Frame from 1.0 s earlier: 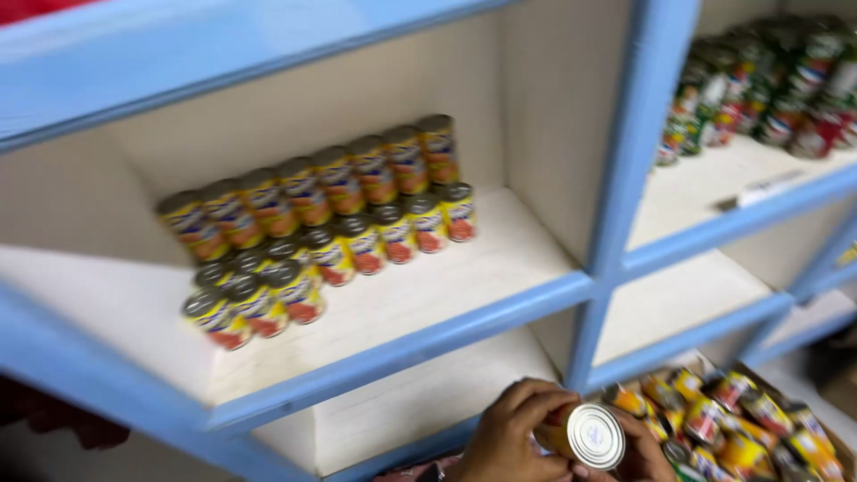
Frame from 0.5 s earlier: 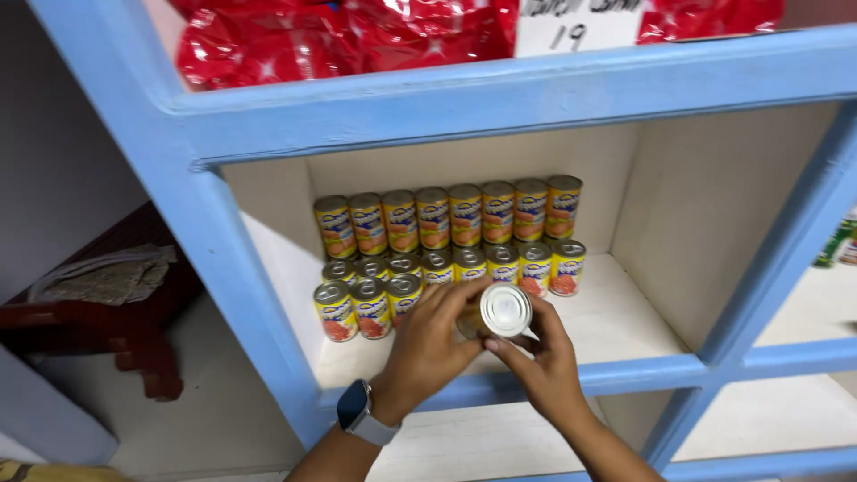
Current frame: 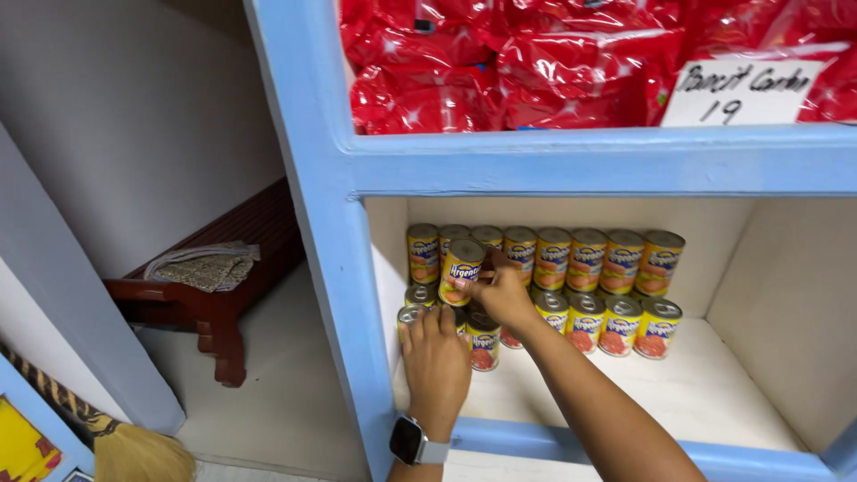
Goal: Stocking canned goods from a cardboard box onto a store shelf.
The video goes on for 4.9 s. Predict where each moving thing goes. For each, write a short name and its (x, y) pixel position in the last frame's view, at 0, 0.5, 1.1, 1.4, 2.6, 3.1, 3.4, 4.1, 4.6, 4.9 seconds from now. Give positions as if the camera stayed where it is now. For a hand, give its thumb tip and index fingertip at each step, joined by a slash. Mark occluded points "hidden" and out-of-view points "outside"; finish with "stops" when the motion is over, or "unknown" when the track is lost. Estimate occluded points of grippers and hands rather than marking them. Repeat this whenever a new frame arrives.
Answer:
yellow Argentina can: (461, 272) (419, 272) (414, 271) (415, 270) (413, 269) (410, 270) (411, 271) hidden hidden hidden
left hand: (459, 334)/(444, 299) (458, 340)/(431, 309) (447, 338)/(428, 310) (447, 341)/(429, 311) (447, 342)/(430, 313) (452, 355)/(436, 321) (472, 413)/(460, 368) outside outside outside
right hand: (455, 283)/(463, 258) (419, 281)/(437, 256) (421, 293)/(438, 262) (420, 293)/(439, 261) (406, 291)/(436, 257) (411, 290)/(441, 253) (549, 381)/(559, 341) outside outside outside

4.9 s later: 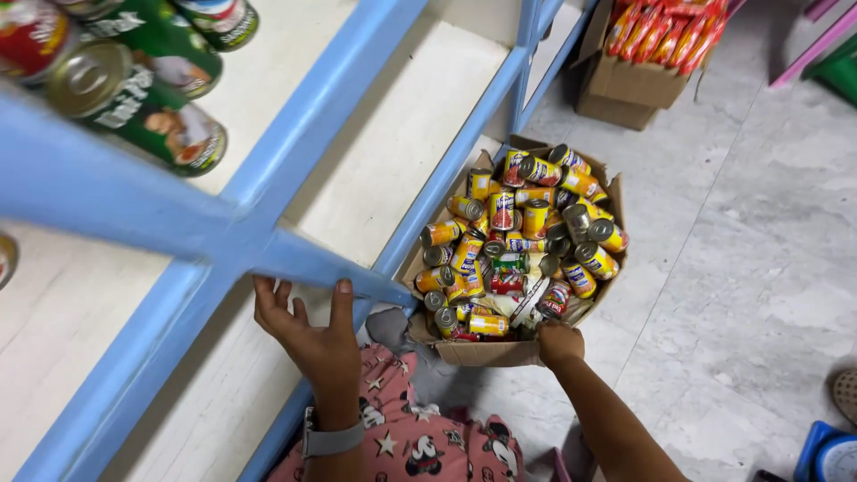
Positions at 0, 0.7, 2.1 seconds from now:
cardboard box of assorted cans: (516, 254) (511, 249) (522, 298)
left hand: (346, 287)/(266, 277) (321, 259)/(247, 263) (319, 254)/(261, 257)
right hand: (547, 340)/(541, 333) (539, 358)/(541, 360) (576, 337)/(585, 328)

